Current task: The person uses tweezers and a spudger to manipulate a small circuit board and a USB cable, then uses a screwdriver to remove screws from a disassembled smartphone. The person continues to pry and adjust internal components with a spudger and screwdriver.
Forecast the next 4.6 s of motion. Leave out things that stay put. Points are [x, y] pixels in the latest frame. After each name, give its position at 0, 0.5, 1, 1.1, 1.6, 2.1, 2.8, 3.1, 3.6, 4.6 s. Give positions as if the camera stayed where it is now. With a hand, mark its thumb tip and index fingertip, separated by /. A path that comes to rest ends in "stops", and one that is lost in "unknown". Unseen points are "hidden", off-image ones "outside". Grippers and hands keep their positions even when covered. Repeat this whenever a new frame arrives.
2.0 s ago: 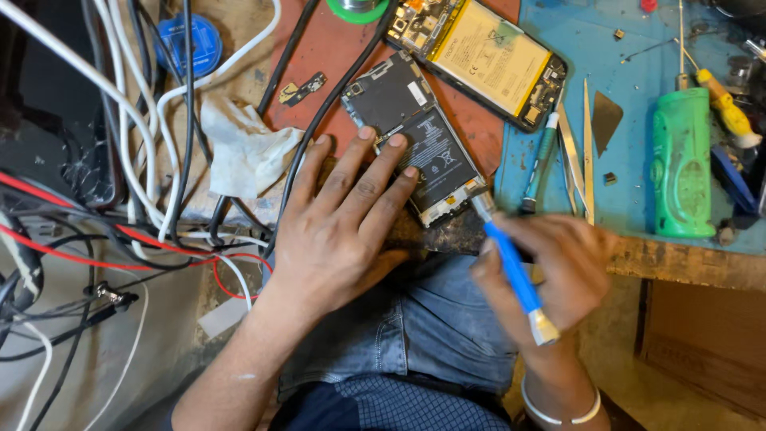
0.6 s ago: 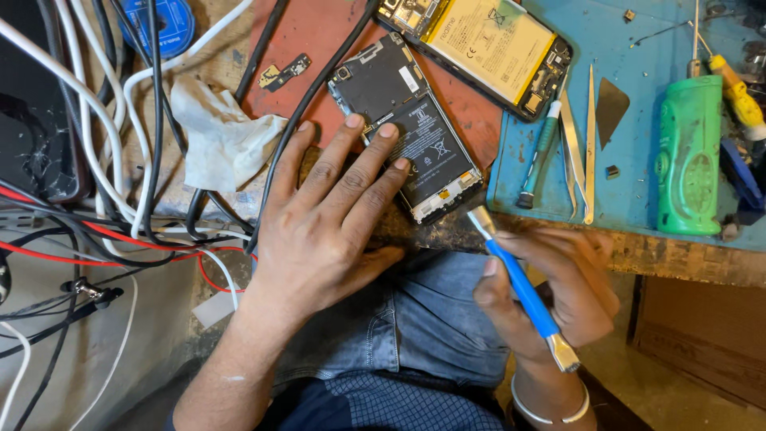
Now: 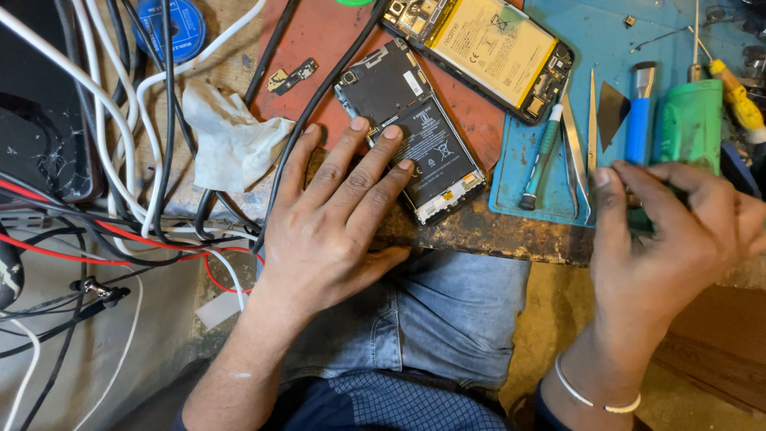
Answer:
straight metal tweezers: [592, 141] [674, 133] [494, 324] [497, 299] [532, 277] [522, 277] [531, 276] [530, 276] [529, 276] [535, 274]
left hand: [398, 257]/[405, 163] [422, 260]/[411, 159] [405, 308]/[370, 273] [405, 311]/[356, 279] [433, 232]/[415, 177] stops
right hand: [605, 197]/[627, 177] [641, 196]/[651, 191] [426, 317]/[425, 285] [439, 296]/[434, 277] [478, 232]/[494, 226] [452, 239]/[477, 225] [466, 235]/[493, 223] [462, 237]/[487, 224] [463, 234]/[487, 224] [466, 232]/[490, 222]

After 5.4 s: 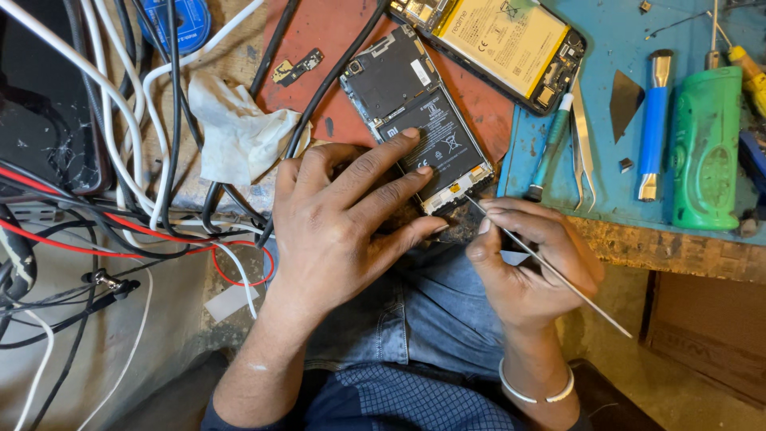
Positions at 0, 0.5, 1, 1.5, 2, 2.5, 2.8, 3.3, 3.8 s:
straight metal tweezers: [548, 266] [706, 317] [431, 152] [691, 94] [590, 88] stops
opened smartphone with black battery: [415, 119] [415, 119] [410, 117] [419, 137] [428, 137] [424, 141] [417, 137] stops
green precision screwdriver: [552, 141] [552, 141] [552, 141] [552, 141] [557, 148] [525, 127] [514, 118] [497, 45] [475, 45]
left hand: [437, 226]/[420, 170] [440, 234]/[413, 146] [358, 201]/[273, 111] [417, 202]/[380, 105] [439, 190]/[379, 51] [427, 178]/[392, 99] [428, 181]/[393, 99] [430, 181]/[386, 86] [429, 181]/[389, 88]
right hand: [477, 219]/[499, 210] [598, 217]/[565, 219] [393, 186]/[456, 117] [692, 129]/[692, 124] [558, 194]/[544, 171] [535, 127]/[629, 89] [489, 152]/[616, 88] [476, 107]/[587, 41] [450, 93]/[551, 35]

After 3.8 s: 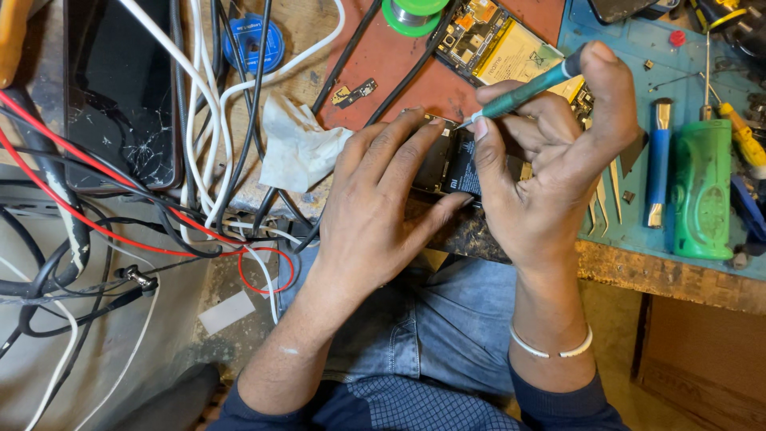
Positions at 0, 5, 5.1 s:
green precision screwdriver: [527, 91] [514, 71] [508, 67]
right hand: [484, 127]/[583, 87] [470, 90]/[536, 31] [461, 91]/[528, 30]

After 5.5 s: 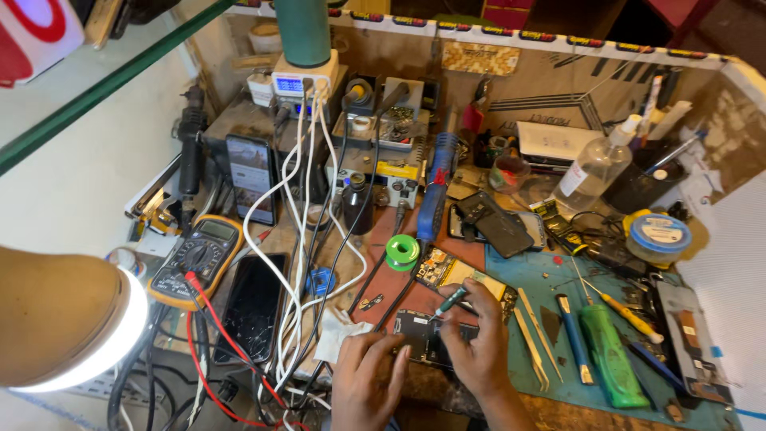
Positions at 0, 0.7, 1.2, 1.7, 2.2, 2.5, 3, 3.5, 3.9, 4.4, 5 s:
opened smartphone with black battery: [433, 340] [433, 340] [433, 340] [433, 340] [433, 340] [433, 340] [425, 331] [424, 318] stops
green precision screwdriver: [452, 300] [450, 312] [444, 314] [476, 304] [467, 306] [468, 306] [479, 315] [465, 316] [450, 315] [450, 311] [442, 316]
left hand: [403, 357]/[394, 343] [428, 341]/[431, 321] [431, 341]/[427, 322] [432, 360]/[409, 307] [430, 360]/[417, 314] [430, 358]/[417, 314] [410, 382]/[405, 298] [416, 372]/[404, 292] [416, 370]/[407, 294] [433, 349]/[434, 323] [436, 349]/[418, 327]
right hand: [444, 311]/[467, 281] [449, 322]/[461, 296] [441, 333]/[461, 293] [465, 321]/[504, 290] [456, 325]/[492, 291] [458, 325]/[493, 291] [468, 335]/[506, 296] [457, 335]/[488, 299] [445, 334]/[465, 300] [447, 325]/[466, 291] [435, 334]/[458, 290]

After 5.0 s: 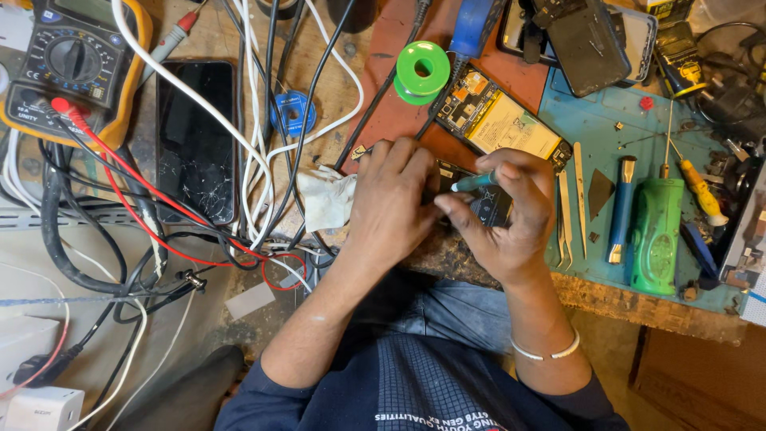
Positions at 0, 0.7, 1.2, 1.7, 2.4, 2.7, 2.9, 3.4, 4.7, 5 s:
green precision screwdriver: [474, 182] [487, 195] [460, 204] [442, 205] [456, 202] [464, 199] [470, 197] [486, 196] [474, 166] [461, 168]
left hand: [450, 204]/[432, 177] [430, 232]/[429, 167] [430, 227]/[430, 179] [412, 221]/[425, 194] [434, 216]/[436, 193] [438, 220]/[440, 192] [440, 217]/[422, 192] [443, 240]/[418, 186] [402, 223]/[394, 192] [403, 223]/[394, 192]
right hand: [456, 197]/[511, 156] [470, 208]/[531, 171] [446, 215]/[481, 195] [443, 222]/[459, 194] [437, 225]/[481, 190] [460, 218]/[494, 176] [449, 208]/[498, 167] [466, 212]/[525, 173] [454, 182]/[516, 153] [444, 185]/[491, 153]

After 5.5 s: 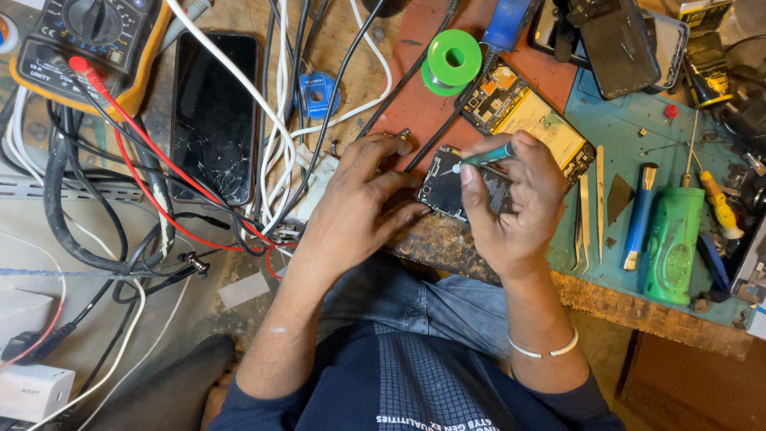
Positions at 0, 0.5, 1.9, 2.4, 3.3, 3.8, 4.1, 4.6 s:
green precision screwdriver: [485, 157] [477, 169] hidden [480, 148] [504, 123] [492, 123] [491, 125] [472, 118]
left hand: [421, 216]/[415, 182] [421, 215]/[415, 183] [417, 213]/[412, 169] [417, 212]/[412, 169] [423, 216]/[415, 172] [431, 218]/[440, 176] [430, 217]/[435, 176] [428, 214]/[419, 161]
right hand: [460, 177]/[520, 141] [489, 150]/[517, 141] [458, 168]/[478, 132] [454, 168]/[503, 125] [479, 145]/[553, 107] [469, 146]/[536, 100] [466, 149]/[533, 104] [465, 132]/[504, 98]

